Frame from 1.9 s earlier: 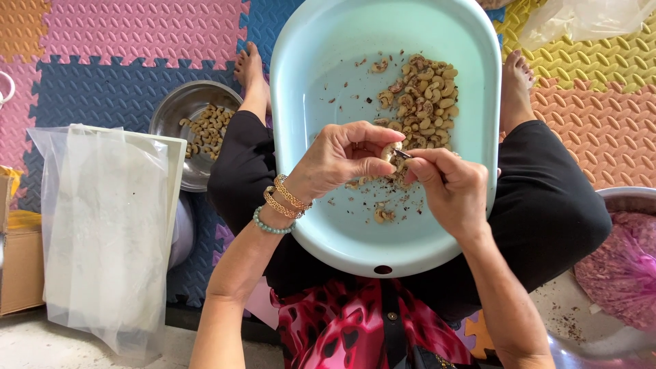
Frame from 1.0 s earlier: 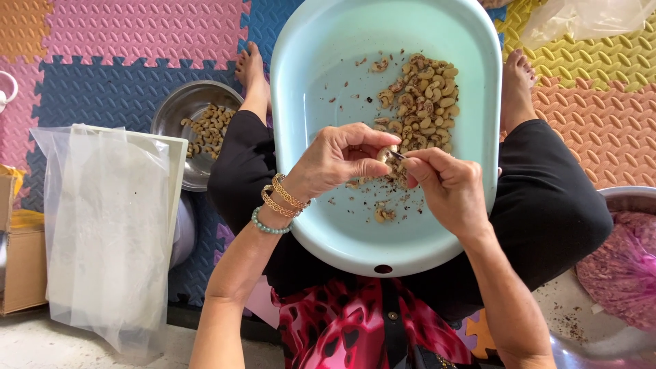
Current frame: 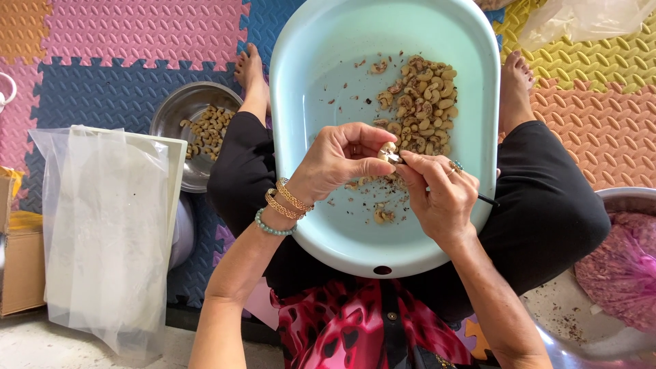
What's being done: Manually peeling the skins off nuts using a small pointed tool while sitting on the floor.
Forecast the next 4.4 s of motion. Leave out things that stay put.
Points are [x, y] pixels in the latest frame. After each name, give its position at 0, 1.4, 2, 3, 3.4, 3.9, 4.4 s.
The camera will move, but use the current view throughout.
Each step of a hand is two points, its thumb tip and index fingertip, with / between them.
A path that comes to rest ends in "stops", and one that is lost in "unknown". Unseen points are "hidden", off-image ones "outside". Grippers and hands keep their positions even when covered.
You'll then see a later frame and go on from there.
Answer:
small black-handled peeling knife: [397, 159] [424, 159] [434, 158] [398, 169] [400, 165] [408, 160] [398, 162]
left hand: [392, 174]/[391, 141] [380, 142]/[386, 136] [390, 180]/[396, 147] [390, 174]/[383, 142] stops
right hand: [401, 160]/[404, 157] [404, 157]/[410, 140] [400, 161]/[407, 153] [407, 173]/[401, 163] [409, 170]/[405, 159] [415, 167]/[408, 157] [408, 168]/[403, 158]

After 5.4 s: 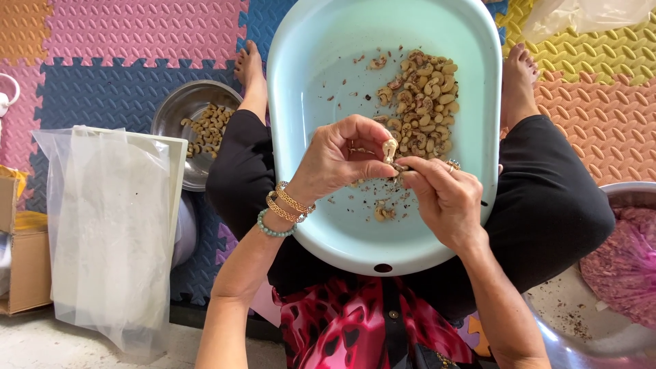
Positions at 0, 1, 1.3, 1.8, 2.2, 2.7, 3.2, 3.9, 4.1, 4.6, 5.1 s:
small black-handled peeling knife: [402, 167] [422, 171] [424, 161] [428, 157] [439, 151] [404, 150] [400, 148] [397, 145] [395, 145] [393, 141] [388, 135]
pale cashew nut: [390, 150] [389, 145] [393, 148] [393, 146] [392, 142] [392, 137] [389, 139] [385, 137] [384, 137] [381, 130] [377, 127]
left hand: [392, 177]/[387, 141] [389, 168]/[383, 132] [397, 164]/[390, 139] [393, 154]/[393, 141] [391, 152]/[395, 141] [386, 147]/[389, 135] [386, 146]/[386, 139] [384, 144]/[382, 142] [380, 141]/[381, 142] [377, 135]/[378, 139] [374, 130]/[374, 135]
right hand: [407, 169]/[400, 163] [396, 177]/[406, 155] [405, 159]/[403, 149] [409, 150]/[409, 140] [421, 150]/[422, 127] [411, 159]/[406, 144] [408, 158]/[403, 144] [402, 153]/[398, 143] [401, 153]/[399, 143] [396, 145]/[395, 136] [392, 142]/[392, 134]

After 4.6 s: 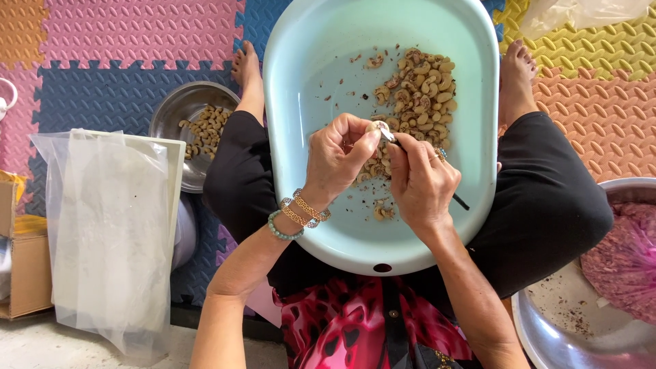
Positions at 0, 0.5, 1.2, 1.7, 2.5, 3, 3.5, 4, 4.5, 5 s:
right hand: [394, 144]/[393, 135] [390, 141]/[390, 133] [398, 145]/[392, 134] [397, 147]/[392, 135] [409, 146]/[403, 132] [400, 147]/[397, 134] [404, 135]/[396, 126] [411, 147]/[395, 143] stops

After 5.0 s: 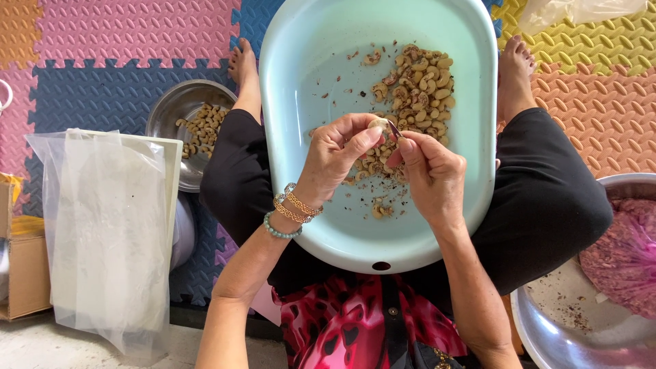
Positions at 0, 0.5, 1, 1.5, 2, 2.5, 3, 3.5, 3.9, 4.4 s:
small black-handled peeling knife: [396, 131] [411, 139] [414, 158] [389, 167] [388, 168] [408, 160] [417, 162] [389, 169] [391, 166] [398, 166]
pale cashew nut: [378, 126] [388, 134] [383, 154] stops
left hand: [377, 132]/[382, 129] [385, 140]/[389, 126] [385, 176]/[389, 140] [386, 178]/[385, 142] [384, 179]/[386, 146] [382, 180]/[384, 144] [387, 180]/[385, 144] stops
right hand: [405, 141]/[394, 137] [392, 146]/[392, 147] [392, 162]/[389, 163] [398, 171]/[392, 161] [400, 171]/[394, 163] [413, 166]/[406, 157] [402, 159]/[400, 156] [398, 171]/[388, 163] [399, 169]/[394, 161] [404, 168]/[395, 164]

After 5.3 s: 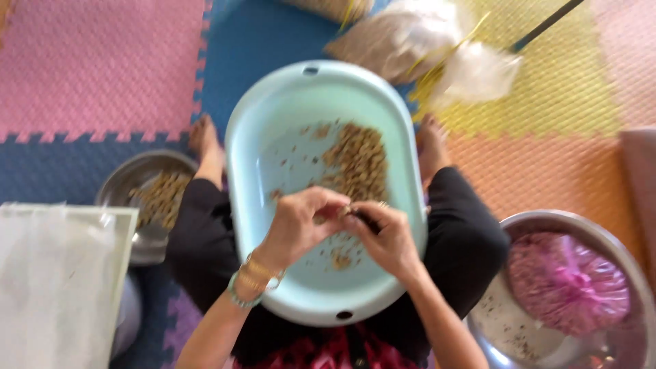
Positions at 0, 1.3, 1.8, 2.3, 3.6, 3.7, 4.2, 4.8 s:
small black-handled peeling knife: [361, 216] [439, 195] [408, 171] [392, 182] [398, 181] [396, 181] [395, 181] [389, 184]
left hand: [354, 224]/[348, 206] [370, 149]/[371, 153] [378, 174]/[386, 161] [367, 184]/[375, 164] stops
right hand: [350, 223]/[348, 215] [434, 173]/[416, 167] [421, 175]/[404, 161] [401, 188]/[390, 179] [406, 187]/[395, 178] [404, 187]/[395, 178] [402, 188]/[393, 178] [397, 188]/[386, 186]

